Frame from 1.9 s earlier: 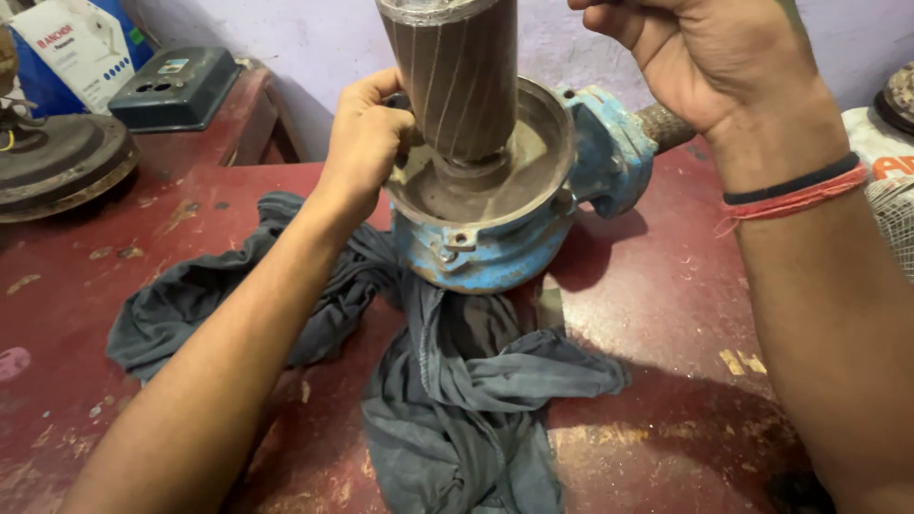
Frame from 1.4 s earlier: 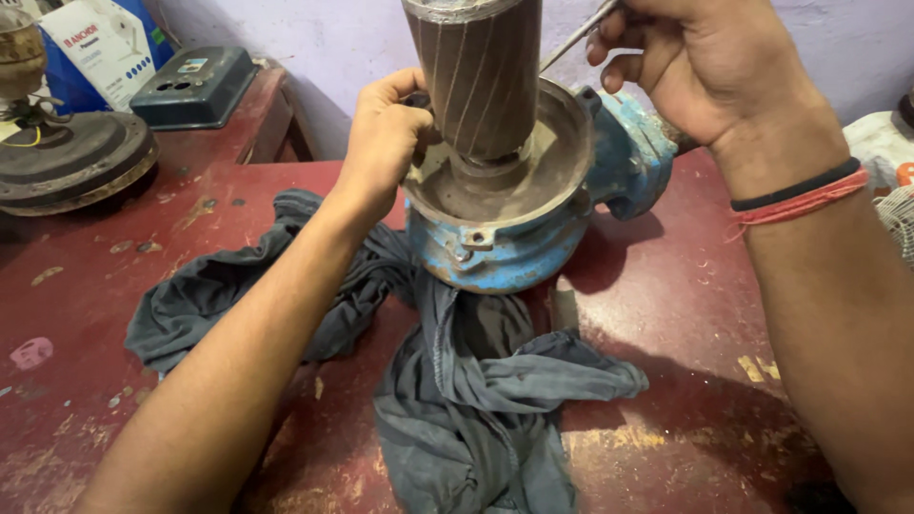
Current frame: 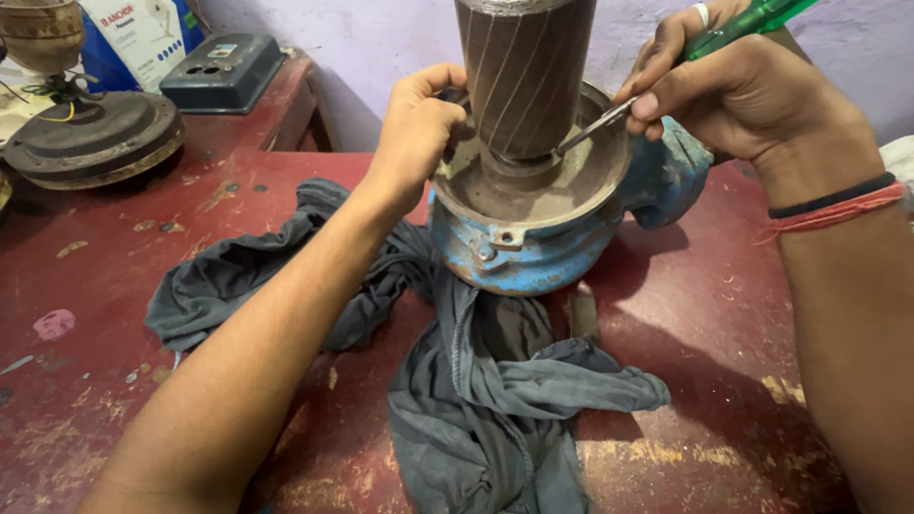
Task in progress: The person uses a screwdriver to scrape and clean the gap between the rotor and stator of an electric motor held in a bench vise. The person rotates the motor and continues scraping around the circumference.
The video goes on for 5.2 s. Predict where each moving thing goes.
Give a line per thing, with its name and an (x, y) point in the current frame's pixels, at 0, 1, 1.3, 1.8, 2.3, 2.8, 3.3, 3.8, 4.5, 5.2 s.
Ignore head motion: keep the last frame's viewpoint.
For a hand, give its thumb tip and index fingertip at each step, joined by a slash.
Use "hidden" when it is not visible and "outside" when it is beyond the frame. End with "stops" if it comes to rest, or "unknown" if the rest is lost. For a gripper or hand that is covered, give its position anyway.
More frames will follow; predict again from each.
green-handled screwdriver: (683, 60) (693, 67) (699, 62) (658, 57) (658, 41) (644, 43) (643, 33) (650, 30) (639, 27) (647, 23)
right hand: (663, 103)/(665, 90) (660, 112)/(661, 99) (664, 102)/(665, 90) (637, 21)/(640, 30) (628, 54)/(632, 39) (623, 57)/(632, 47) (617, 35)/(608, 57) (620, 34)/(611, 57) (615, 37)/(611, 61) (598, 41)/(617, 56)

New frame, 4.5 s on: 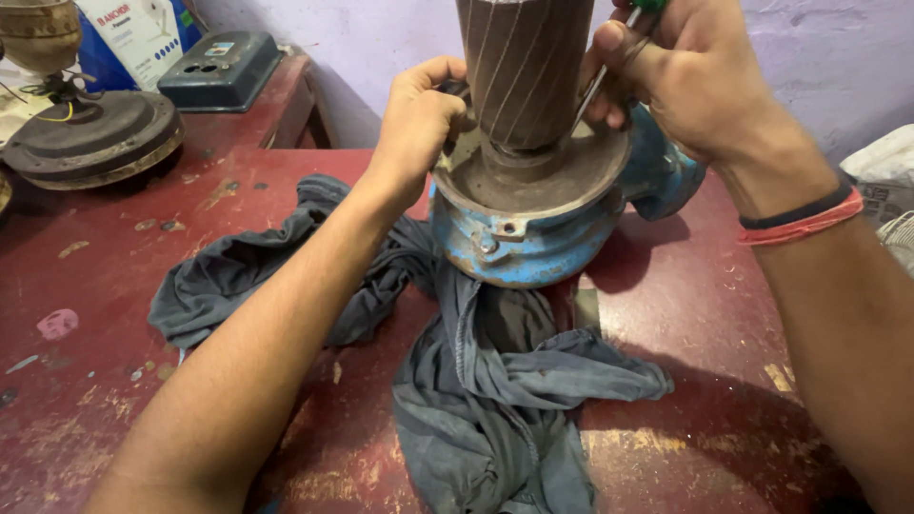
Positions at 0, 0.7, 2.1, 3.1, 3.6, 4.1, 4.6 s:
green-handled screwdriver: (636, 16) (644, 11) (652, 48) (660, 41) stops
right hand: (611, 26)/(607, 51) (595, 30)/(614, 45) (616, 52)/(626, 87) (611, 48)/(646, 31) (610, 49)/(647, 34) (617, 55)/(654, 39) (607, 60)/(642, 33)

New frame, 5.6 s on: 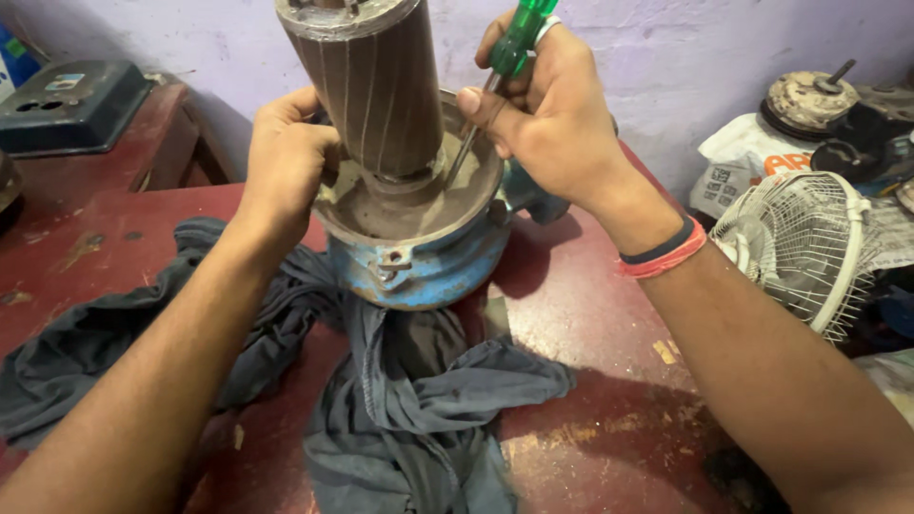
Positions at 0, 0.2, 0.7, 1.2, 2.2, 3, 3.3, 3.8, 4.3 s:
green-handled screwdriver: (498, 74) (499, 71) (518, 56) (504, 69) (518, 63) (520, 68) stops
blue pump housing with cylindrical rotor: (404, 190) (399, 189) (402, 188) (403, 189) (415, 182) (426, 185) stops
left hand: (337, 149)/(361, 114) (334, 150)/(359, 113) (336, 148)/(358, 114) (335, 147)/(359, 115) (347, 141)/(363, 120) (355, 140)/(373, 121) stops
right hand: (462, 97)/(486, 61) (462, 94)/(488, 57) (473, 73)/(504, 48) (464, 85)/(492, 57) (475, 73)/(503, 43) (481, 77)/(510, 55) (480, 79)/(505, 59) (477, 74)/(508, 56) (478, 87)/(513, 64)

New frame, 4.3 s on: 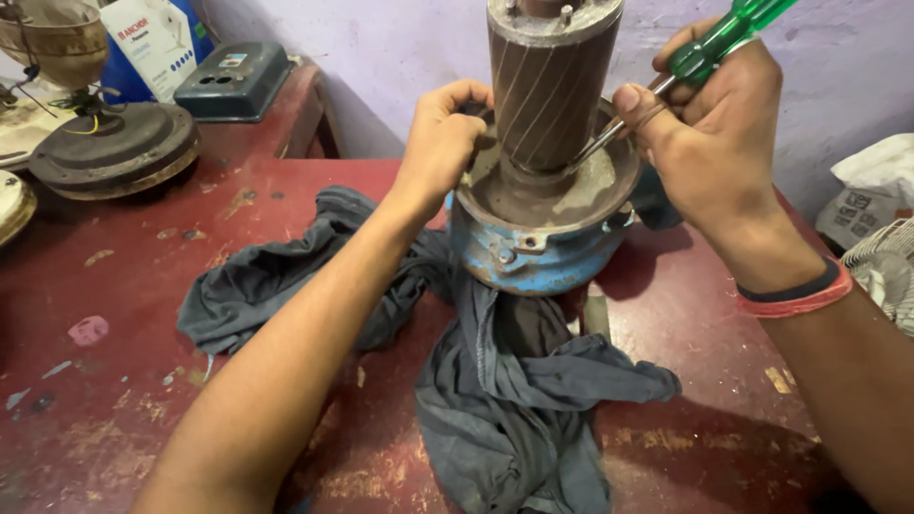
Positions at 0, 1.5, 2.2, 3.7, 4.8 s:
green-handled screwdriver: (676, 76) (781, 105) (706, 113) (693, 110) (709, 104)
left hand: (482, 130)/(500, 115) (518, 114)/(558, 19) (507, 99)/(558, 30) (502, 92)/(556, 50) (504, 91)/(555, 43)
right hand: (622, 89)/(663, 68) (773, 123)/(773, 89) (739, 110)/(715, 98) (735, 95)/(708, 92) (727, 90)/(699, 87)

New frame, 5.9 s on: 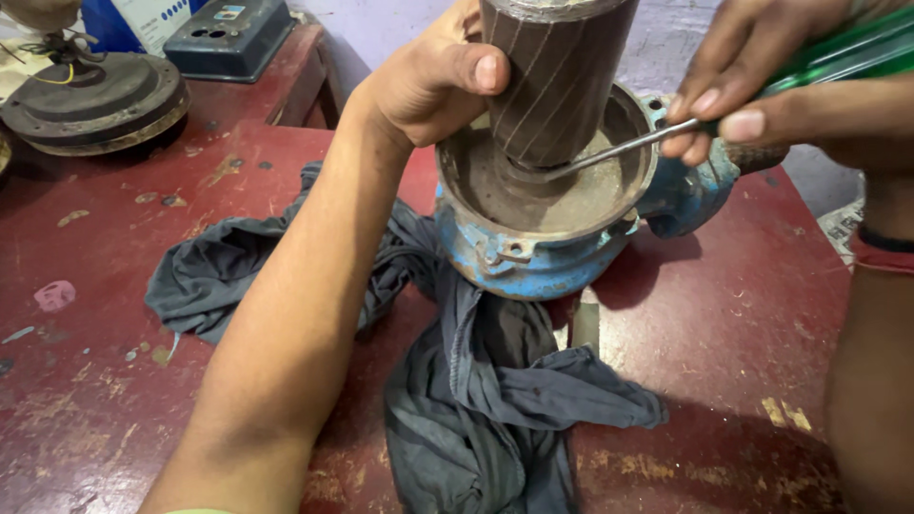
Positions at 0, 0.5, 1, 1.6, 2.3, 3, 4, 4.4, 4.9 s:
green-handled screwdriver: (710, 123) (723, 118) (692, 130) (713, 141) (683, 135) (672, 152) (645, 197) (683, 207) (701, 211)
left hand: (495, 74)/(564, 22) (499, 72)/(565, 16) (498, 74)/(562, 17) (496, 71)/(564, 18) (495, 66)/(562, 20) (496, 71)/(563, 17) (499, 67)/(569, 2) (505, 72)/outside (509, 70)/(578, 5)
right hand: (744, 104)/(723, 101) (733, 110)/(709, 109) (713, 122)/(708, 111) (717, 139)/(708, 139) (697, 131)/(693, 132) (684, 160)/(693, 151) (677, 214)/(667, 183) (732, 235)/(731, 202) (730, 239)/(687, 190)

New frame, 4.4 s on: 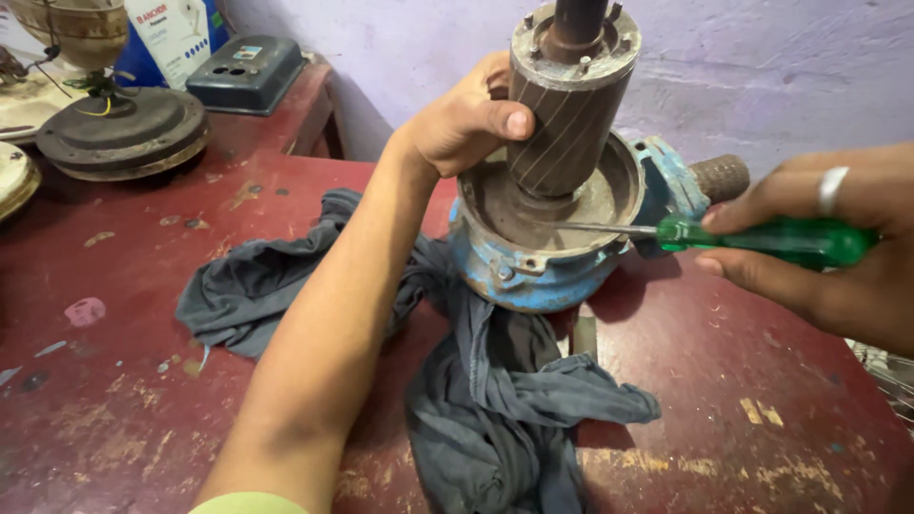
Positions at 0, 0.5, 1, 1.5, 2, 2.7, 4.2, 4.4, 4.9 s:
green-handled screwdriver: (665, 233) (680, 236) (681, 222) (630, 217) (567, 208) (560, 208) (624, 200) (579, 194) (585, 196)
left hand: (524, 126)/(580, 67) (527, 124)/(577, 73) (524, 126)/(572, 75) (522, 121)/(569, 83) (514, 119)/(549, 108) (519, 117)/(540, 112) unknown
right hand: (705, 256)/(703, 229) (704, 259)/(668, 220) (728, 247)/(650, 200) (659, 244)/(588, 187) (680, 215)/(601, 209) (670, 219)/(588, 210) (636, 205)/(613, 189) (634, 205)/(602, 185) (631, 208)/(600, 190)

